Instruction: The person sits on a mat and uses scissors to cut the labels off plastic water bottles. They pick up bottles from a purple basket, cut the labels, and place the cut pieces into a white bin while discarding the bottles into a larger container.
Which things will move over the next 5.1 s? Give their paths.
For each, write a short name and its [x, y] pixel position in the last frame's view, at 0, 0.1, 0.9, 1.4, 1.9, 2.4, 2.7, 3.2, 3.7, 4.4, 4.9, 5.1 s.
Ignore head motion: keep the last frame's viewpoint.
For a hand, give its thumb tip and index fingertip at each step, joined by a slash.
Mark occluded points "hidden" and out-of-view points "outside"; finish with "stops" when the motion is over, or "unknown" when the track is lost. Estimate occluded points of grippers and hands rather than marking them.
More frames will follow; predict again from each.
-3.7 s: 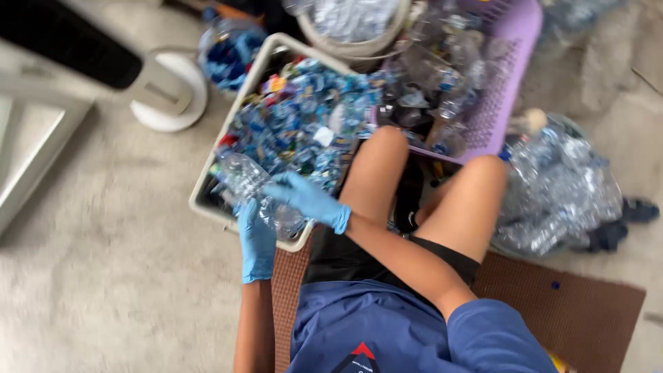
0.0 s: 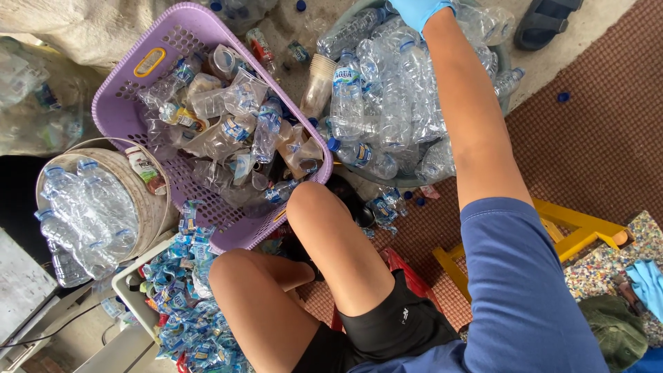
scissors: hidden hidden hidden hidden hidden hidden hidden outside outside outside outside [148, 282]

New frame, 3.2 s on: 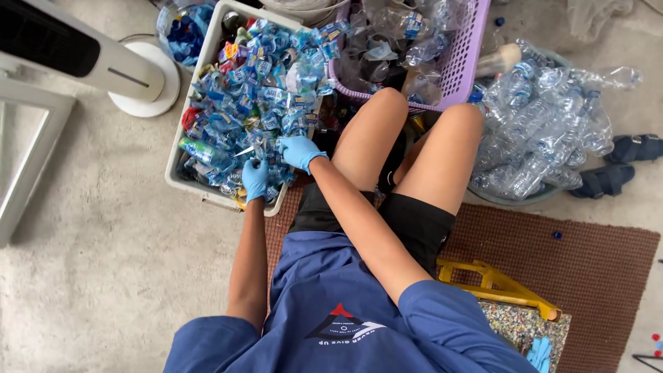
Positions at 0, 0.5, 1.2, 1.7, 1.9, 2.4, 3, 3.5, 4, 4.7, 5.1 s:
scissors: [250, 152] [223, 136] [214, 103] [359, 4] outside [505, 32] [508, 34] [486, 49] [448, 65] [455, 63] [457, 65]
clear water bottle with blue neck: [427, 50] [427, 50] [427, 50] [427, 50] [427, 50] [427, 50] [428, 64] outside outside outside [447, 2]
blue plastic bottle label: hidden hidden hidden hidden hidden hidden [432, 57] outside outside outside outside
left hand: [265, 159]/[261, 162] [228, 146]/[227, 145] [218, 114]/[205, 110] [351, 24]/[359, 1] [432, 3]/outside [462, 25]/[449, 10] [433, 67]/[419, 68] [476, 22]/outside [437, 37]/outside [437, 42]/outside [441, 43]/outside
right hand: [285, 150]/[281, 151] [278, 129]/[277, 121] [238, 115]/[229, 105] [353, 35]/[352, 16] [426, 15]/[429, 3] [482, 43]/[489, 48] [488, 44]/[493, 50] [472, 58]/[489, 51] [438, 77]/[452, 62] [462, 62]/[466, 58] [465, 62]/[469, 62]

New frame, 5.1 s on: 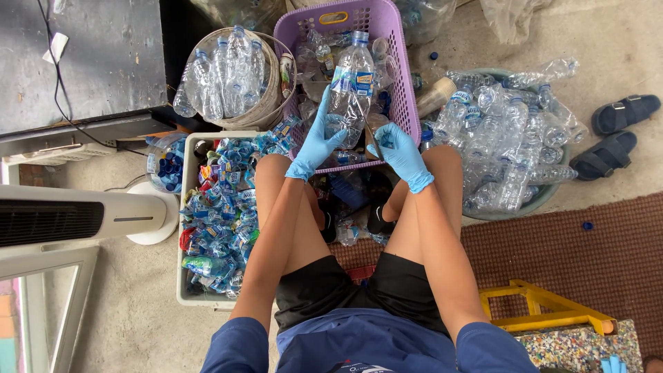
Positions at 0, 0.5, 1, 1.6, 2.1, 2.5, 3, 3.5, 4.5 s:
blue plastic bottle label: [353, 82] [354, 83] [356, 85] [358, 87] [358, 89] [360, 93] stops
right hand: [378, 134]/[382, 133] [368, 149]/[373, 135] [371, 147]/[377, 140] [373, 145]/[381, 139] [368, 148]/[378, 138] [367, 146]/[378, 138] [374, 141]/[384, 138] [370, 147]/[380, 137] [373, 141]/[384, 139]

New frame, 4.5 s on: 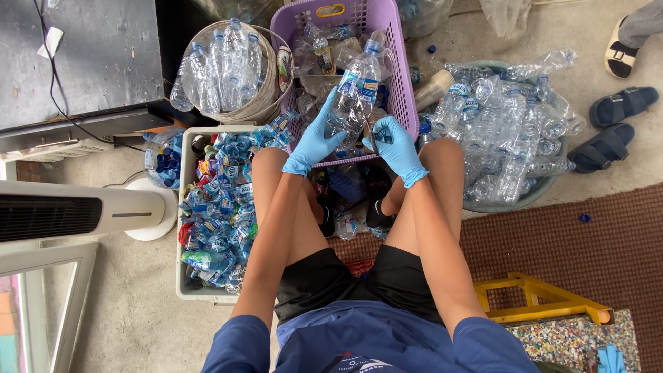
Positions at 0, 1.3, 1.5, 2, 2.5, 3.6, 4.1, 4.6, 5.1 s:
scissors: [370, 132] [372, 130] [372, 130] [373, 129] [373, 126] [228, 150] [234, 225] [210, 245] [220, 229]
clear water bottle with blue neck: [356, 92] [361, 97] [361, 97] [364, 98] [364, 97] [178, 184] [183, 265] [196, 251] [198, 250]
blue plastic bottle label: [359, 86] [366, 91] [365, 91] [368, 93] [368, 91] [173, 179] [178, 260] [191, 244] [195, 242]
left hand: [347, 131]/[335, 88] [347, 135]/[341, 90] [346, 134]/[341, 89] [346, 135]/[342, 91] [343, 133]/[341, 90] [204, 208]/[160, 201] [205, 276]/[167, 277] [215, 277]/[183, 260] [213, 278]/[176, 262]
right hand: [372, 133]/[382, 131] [366, 137]/[377, 127] [367, 134]/[377, 128] [364, 137]/[376, 127] [364, 136]/[377, 123] [239, 160]/[235, 153] [242, 226]/[239, 225] [198, 251]/[211, 241] [217, 235]/[220, 236]

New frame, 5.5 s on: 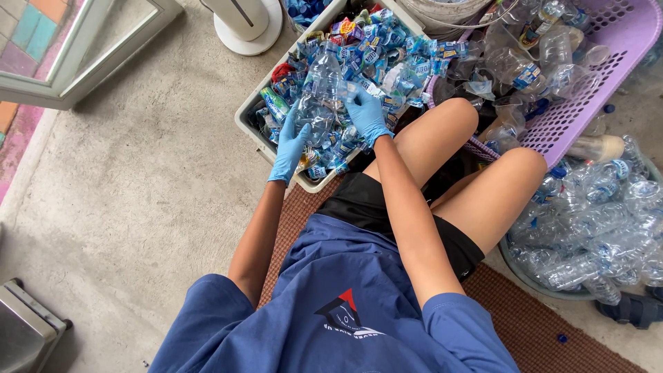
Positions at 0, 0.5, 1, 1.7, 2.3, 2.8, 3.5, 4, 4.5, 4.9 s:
scissors: [348, 95] [348, 99] [351, 100] [361, 88] [363, 93] [335, 104] [331, 113] hidden hidden hidden
clear water bottle with blue neck: [322, 95] [332, 97] [329, 86] [311, 109] [294, 118] [262, 125] [293, 121] [293, 107] [399, 50] [662, 193]
blue plastic bottle label: [325, 88] [336, 89] [334, 84] [339, 95] [336, 101] [342, 111] hidden hidden hidden hidden
left hand: [309, 124]/[298, 101] [314, 122]/[306, 98] [353, 101]/[320, 78] [295, 97]/[298, 97] [293, 116]/[289, 112] [253, 120]/[254, 118] [292, 119]/[288, 117] [302, 111]/[302, 102] [367, 76]/[372, 63] [393, 99]/[395, 90]
right hand: [343, 94]/[344, 100] [338, 89]/[340, 96] [339, 88]/[336, 96] [356, 83]/[353, 88] [356, 92]/[358, 105] [335, 110]/[339, 111] [326, 127]/[325, 118] [337, 117]/[330, 91] [405, 97]/[408, 93] [647, 205]/[640, 206]

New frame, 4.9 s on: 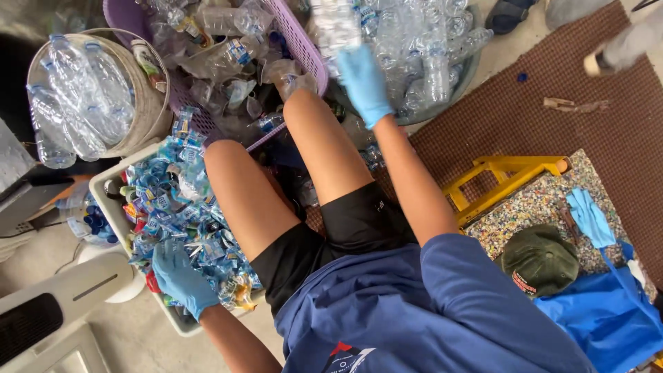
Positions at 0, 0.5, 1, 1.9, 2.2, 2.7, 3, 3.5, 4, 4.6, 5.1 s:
scissors: hidden hidden hidden hidden hidden [194, 244] [193, 248] [187, 262] [164, 268] [106, 281] [165, 122]
clear water bottle with blue neck: [336, 29] [385, 34] [380, 31] hidden hidden hidden hidden hidden hidden hidden hidden
left hand: [159, 257]/[157, 244] [173, 250]/[172, 240] [177, 254]/[176, 245] [175, 299]/[177, 290] [190, 295]/[192, 289] [199, 251]/[180, 251] [181, 269]/[178, 270] [187, 290]/[159, 305] [164, 283]/[150, 290] [113, 265]/[106, 262] [136, 109]/[148, 98]
right hand: [338, 53]/[351, 42] [378, 45]/[388, 53] [372, 51]/[375, 63] [217, 81]/[221, 77] [159, 255]/[167, 253] [198, 242]/[195, 235] [199, 247]/[197, 237] [195, 254]/[200, 250] [166, 262]/[163, 260] [145, 273]/[136, 265] [173, 145]/[153, 124]

